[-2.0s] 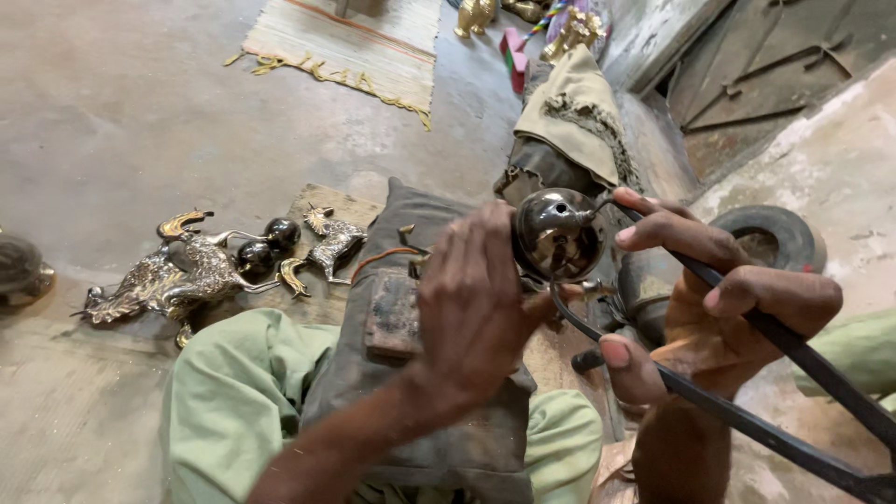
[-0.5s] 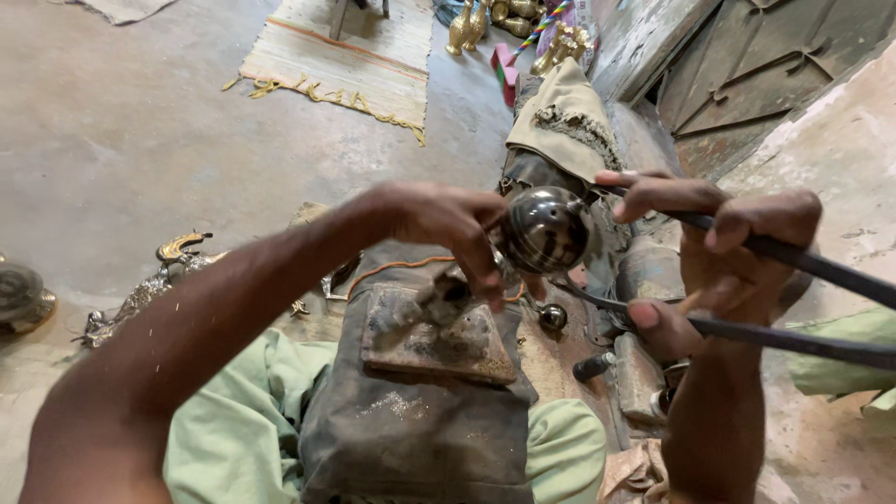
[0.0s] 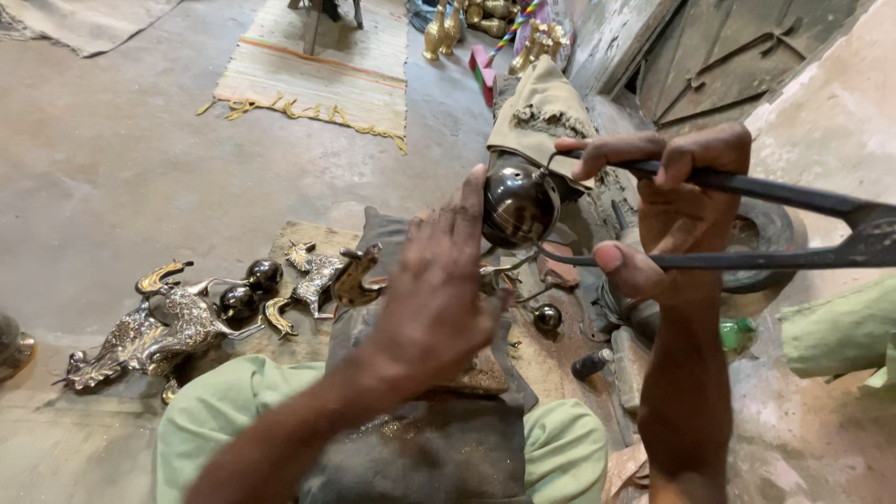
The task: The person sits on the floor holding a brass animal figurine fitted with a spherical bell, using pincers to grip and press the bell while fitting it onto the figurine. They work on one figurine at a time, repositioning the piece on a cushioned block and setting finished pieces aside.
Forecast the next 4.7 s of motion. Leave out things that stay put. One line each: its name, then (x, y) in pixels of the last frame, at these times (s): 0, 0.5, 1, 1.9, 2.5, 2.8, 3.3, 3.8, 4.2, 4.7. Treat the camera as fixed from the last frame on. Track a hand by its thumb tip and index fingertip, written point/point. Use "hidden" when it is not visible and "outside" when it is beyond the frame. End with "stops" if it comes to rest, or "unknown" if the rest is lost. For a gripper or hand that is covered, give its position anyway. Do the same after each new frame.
black iron pincers: (742, 221) (774, 233) (779, 242) (762, 473) outside outside outside outside outside outside
brass horse figurine with ball: (455, 266) (480, 274) (492, 294) (643, 285) (511, 327) (508, 322) (521, 324) stops
brass horse figurine with ball: (165, 333) (165, 333) (165, 333) (165, 333) (165, 333) (165, 333) (165, 333) (165, 333) (171, 326) (191, 271)
left hand: (513, 290)/(467, 165) (556, 246)/(492, 175) (516, 256)/(525, 179) (599, 198)/(593, 148) (531, 294)/(534, 269) (518, 293)/(529, 265) (293, 263)/(300, 232) (234, 358)/(242, 326) (233, 342)/(223, 327) (212, 264)/(207, 258)
right hand: (599, 246)/(670, 168) (601, 252)/(670, 177) (602, 256)/(676, 182) (718, 450)/(738, 433) outside outside/(620, 501) outside/(593, 487) (562, 499)/(575, 482) outside/(581, 490) outside/(598, 486)

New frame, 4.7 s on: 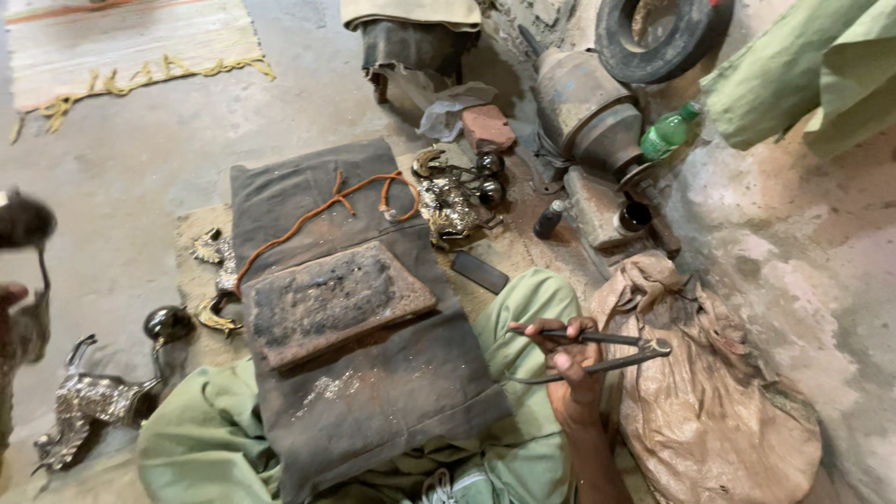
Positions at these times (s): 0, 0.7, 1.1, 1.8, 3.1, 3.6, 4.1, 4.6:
black iron pincers: (595, 354) (704, 283) (558, 155) (559, 189) (390, 284) (424, 249) (473, 135) (433, 52)
brass horse figurine with ball: (17, 322) (201, 285) (68, 362) outside outside outside (29, 278) (22, 301)
left hand: (80, 294)/(77, 289) (315, 246)/(304, 234) (337, 311)/(313, 312) (331, 344)/(306, 349) (251, 258)/(216, 247) (373, 228)/(219, 162) (355, 189)/(310, 123) (287, 183)/(291, 121)
right hand: (557, 358)/(570, 330) (607, 310)/(651, 226) (463, 227)/(499, 99) (493, 270)/(510, 124) (209, 293)/(253, 103) (228, 273)/(243, 87) (295, 204)/(270, 55) (270, 180)/(207, 1)

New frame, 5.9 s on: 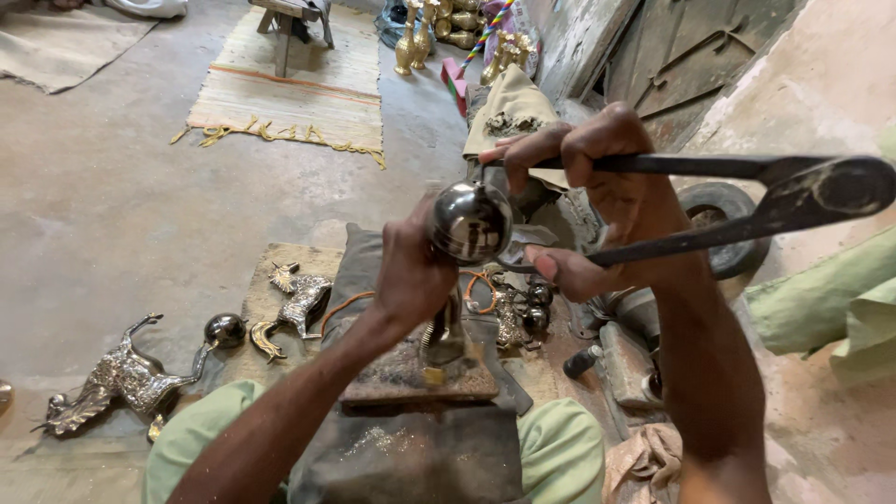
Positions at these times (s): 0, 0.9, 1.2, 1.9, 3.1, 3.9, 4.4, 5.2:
black iron pincers: (700, 203) (871, 304) (889, 452) outside (642, 498) (730, 498) (749, 433) (768, 367)
brass horse figurine with ball: (445, 315) (564, 290) (585, 297) (509, 290) (528, 309) stops
brass horse figurine with ball: (126, 382) (126, 382) (126, 382) (126, 382) (111, 385) (419, 361) (463, 373) (454, 367)
left hand: (459, 232)/(470, 203) (594, 253)/(625, 203) (628, 292)/(659, 281) (519, 316)/(521, 308) (195, 371)/(183, 366) (422, 301)/(415, 277) (493, 321)/(486, 293) (488, 331)/(482, 301)
right hand: (533, 253)/(577, 172) (821, 305)/outside (826, 444)/(874, 417) outside/(682, 492) (596, 497)/(613, 464) outside/(680, 426) (600, 435)/(688, 343) (613, 388)/(675, 285)

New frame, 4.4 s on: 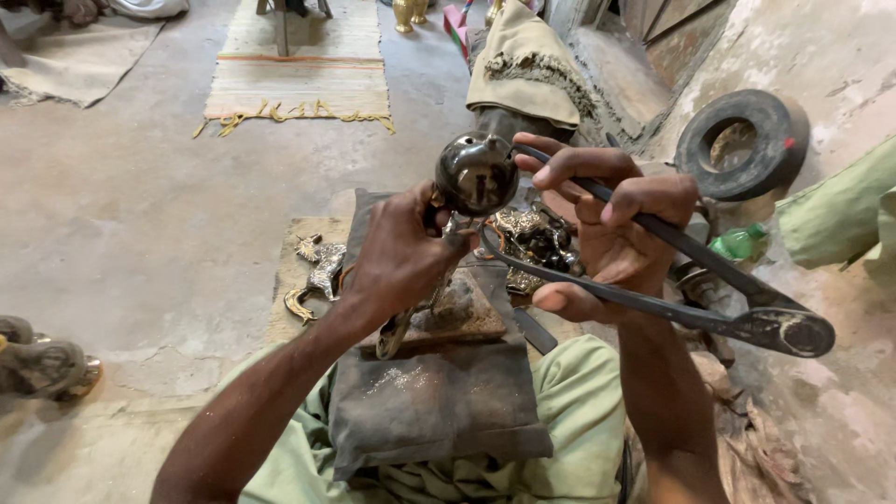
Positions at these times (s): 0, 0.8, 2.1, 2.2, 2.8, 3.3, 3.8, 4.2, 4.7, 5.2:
black iron pincers: (672, 273) (682, 204) (693, 109) (676, 99) (632, 99) (598, 76) (583, 64) (620, 69) (660, 136) (600, 74)
brass horse figurine with ball: (434, 273) (419, 265) (418, 253) (419, 253) (400, 246) (404, 222) (412, 215) (431, 223) (413, 269) (362, 256)
left hand: (474, 235)/(466, 210) (467, 242)/(460, 216) (419, 207)/(428, 165) (416, 205)/(428, 165) (452, 214)/(482, 166) (491, 201)/(393, 140) (480, 168)/(393, 120) (495, 182)/(416, 118) (456, 222)/(460, 155) (404, 224)/(418, 217)
right hand: (540, 298)/(614, 199) (543, 250)/(599, 145) (527, 179)/(572, 86) (516, 175)/(556, 77) (487, 185)/(498, 83) (457, 133)/(502, 64) (467, 128)/(504, 59) (490, 137)/(531, 61) (507, 196)/(546, 116) (489, 174)/(493, 86)

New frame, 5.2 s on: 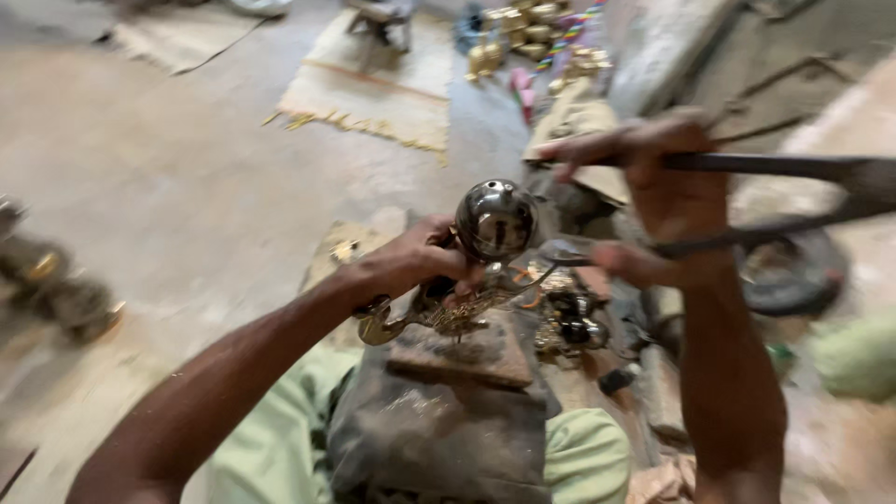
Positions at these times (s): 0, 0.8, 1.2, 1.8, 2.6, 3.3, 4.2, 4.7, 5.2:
black iron pincers: (742, 200) (600, 310) (618, 334) (696, 390) (700, 412) (789, 440) (774, 392) (766, 383) (778, 405)
brass horse figurine with ball: (455, 301) (161, 440) (180, 421) stops
brass horse figurine with ball: (358, 277) (358, 277) (358, 277) (358, 277) (206, 232) (483, 301) (490, 310) (489, 310) (478, 305)
left hand: (478, 274)/(489, 269) (205, 400)/(166, 375) (223, 346)/(226, 341) (367, 320)/(372, 313) (231, 227)/(232, 195) (524, 270)/(526, 210) (519, 293)/(539, 237) (519, 288)/(538, 236) (516, 286)/(539, 229)
right hand: (599, 257)/(629, 181) (563, 333)/(582, 291) (564, 352)/(583, 317) (638, 395)/(657, 365) (639, 411)/(660, 381) (705, 458)/(772, 376) (655, 387)/(749, 326) (641, 374)/(735, 316) (627, 351)/(739, 317)

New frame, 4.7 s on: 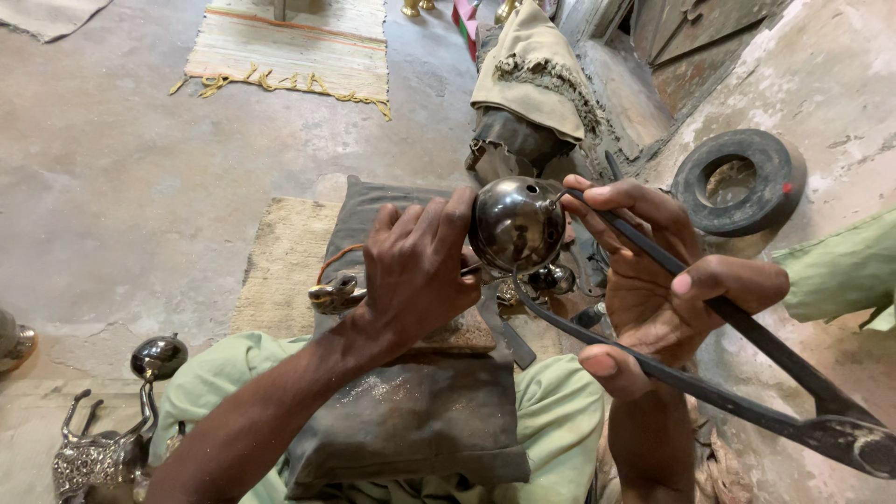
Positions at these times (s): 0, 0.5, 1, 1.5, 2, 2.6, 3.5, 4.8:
black iron pincers: (721, 343) (735, 366) (719, 293) (688, 256) (686, 277) (716, 227) (676, 229) (603, 252)
brass horse figurine with ball: (427, 280) (414, 277) (427, 277) (418, 266) (429, 265) (440, 257) (399, 262) (389, 314)
left hand: (459, 251)/(467, 190) (456, 248)/(467, 181) (449, 249)/(499, 173) (469, 222)/(457, 166) (479, 240)/(496, 245) (549, 245)/(453, 165) (410, 233)/(455, 212) (515, 307)/(527, 259)
right hand: (582, 346)/(683, 265) (567, 318)/(688, 265) (574, 295)/(662, 212) (550, 261)/(632, 182) (544, 283)/(636, 244) (590, 241)/(663, 167) (524, 257)/(593, 153) (569, 239)/(569, 241)

